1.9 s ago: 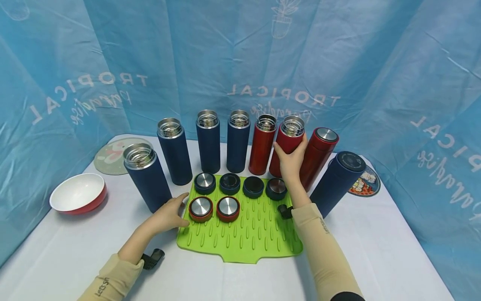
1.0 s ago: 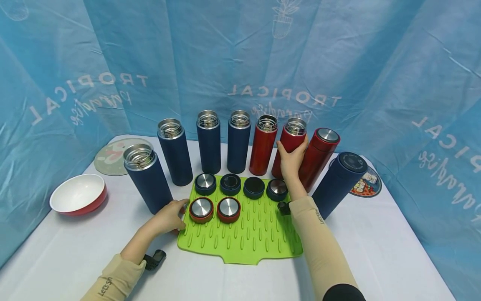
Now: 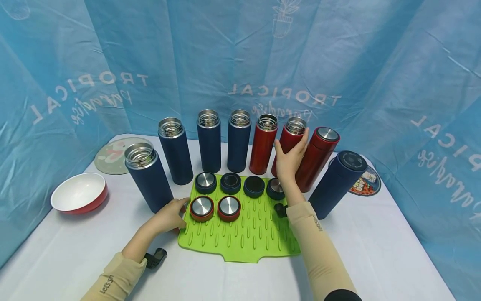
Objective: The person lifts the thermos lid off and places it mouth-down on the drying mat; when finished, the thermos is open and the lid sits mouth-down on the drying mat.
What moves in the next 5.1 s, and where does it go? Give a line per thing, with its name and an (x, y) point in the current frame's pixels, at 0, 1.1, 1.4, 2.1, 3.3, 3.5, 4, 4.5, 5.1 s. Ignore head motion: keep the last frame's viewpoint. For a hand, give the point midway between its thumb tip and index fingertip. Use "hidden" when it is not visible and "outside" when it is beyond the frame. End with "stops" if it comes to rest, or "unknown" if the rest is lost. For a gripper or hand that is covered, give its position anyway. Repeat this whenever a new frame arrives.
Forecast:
red thermos body: (314, 162) (314, 162) (314, 158) (316, 157) (287, 160) (281, 164) (280, 190) (280, 197) (278, 201)
red lid with steel top: (326, 137) (326, 137) (327, 137) (326, 137) (287, 133) (275, 138) (243, 176) (238, 189) (235, 196)
left hand: (183, 213) (183, 213) (184, 212) (186, 205) (187, 204) (187, 204) (185, 199) (219, 187) (233, 196)
right hand: (287, 132) (304, 132) (312, 139) (315, 148) (282, 146) (274, 153) (252, 181) (247, 194) (245, 197)

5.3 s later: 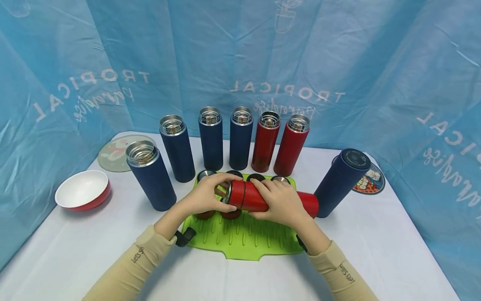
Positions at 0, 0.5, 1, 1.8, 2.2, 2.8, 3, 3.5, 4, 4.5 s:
left hand: (234, 192) (231, 180) (232, 193) (230, 184) (230, 185) (230, 191) (228, 184) (232, 192) (230, 186) (229, 196)

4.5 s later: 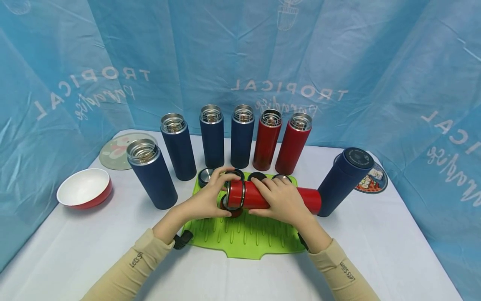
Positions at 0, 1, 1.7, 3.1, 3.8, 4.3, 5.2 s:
red thermos body: (280, 197) (281, 188) (292, 160) (315, 148) (318, 152) stops
red lid with steel top: (234, 193) (230, 184) (246, 200) (261, 210) stops
left hand: (231, 195) (225, 181) (247, 196) (259, 208) stops
right hand: (246, 195) (256, 182) (284, 152) (310, 135) (317, 140) stops

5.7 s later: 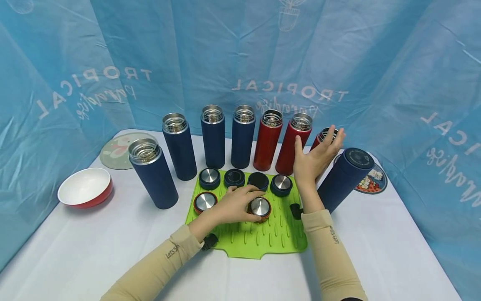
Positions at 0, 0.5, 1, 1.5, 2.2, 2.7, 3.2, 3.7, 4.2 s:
navy thermos body: (337, 187) (337, 187) (337, 187) (337, 187) (336, 187) (336, 187) (336, 188) (323, 188) (299, 192)
navy lid with dark top: (358, 161) (358, 161) (358, 161) (358, 161) (357, 162) (357, 161) (354, 161) (309, 161) (271, 174)
left hand: (258, 204) (228, 189) (205, 192) (198, 193) (192, 194) (189, 200) (189, 201) (188, 201) (190, 192)
right hand: (310, 131) (303, 128) (332, 139) (358, 155) (335, 174) (328, 180) (329, 181) (309, 177) (281, 186)

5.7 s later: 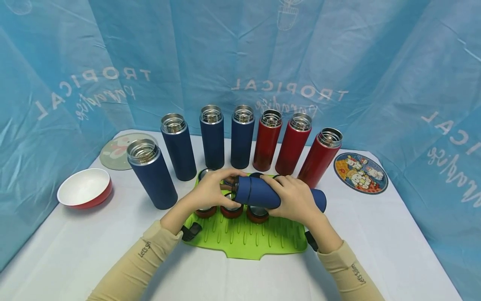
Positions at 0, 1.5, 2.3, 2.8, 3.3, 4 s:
left hand: (239, 190) (237, 183) (237, 193) (236, 175) (235, 194) (239, 188)

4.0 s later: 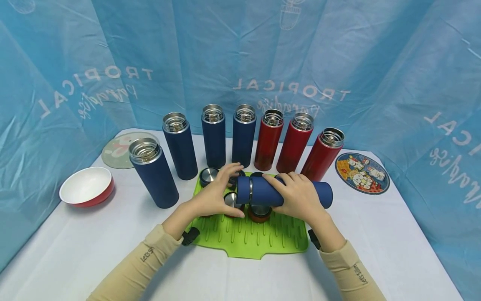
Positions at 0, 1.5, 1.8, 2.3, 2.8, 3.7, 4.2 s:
navy thermos body: (288, 193) (296, 181) (320, 178) (342, 184) stops
navy lid with dark top: (243, 190) (236, 183) (236, 184) (238, 186) (242, 186) (280, 205) (290, 209)
left hand: (240, 187) (232, 180) (231, 181) (233, 183) (238, 185) (277, 203) (286, 207)
right hand: (262, 192) (282, 178) (311, 169) (338, 172) (341, 174) stops

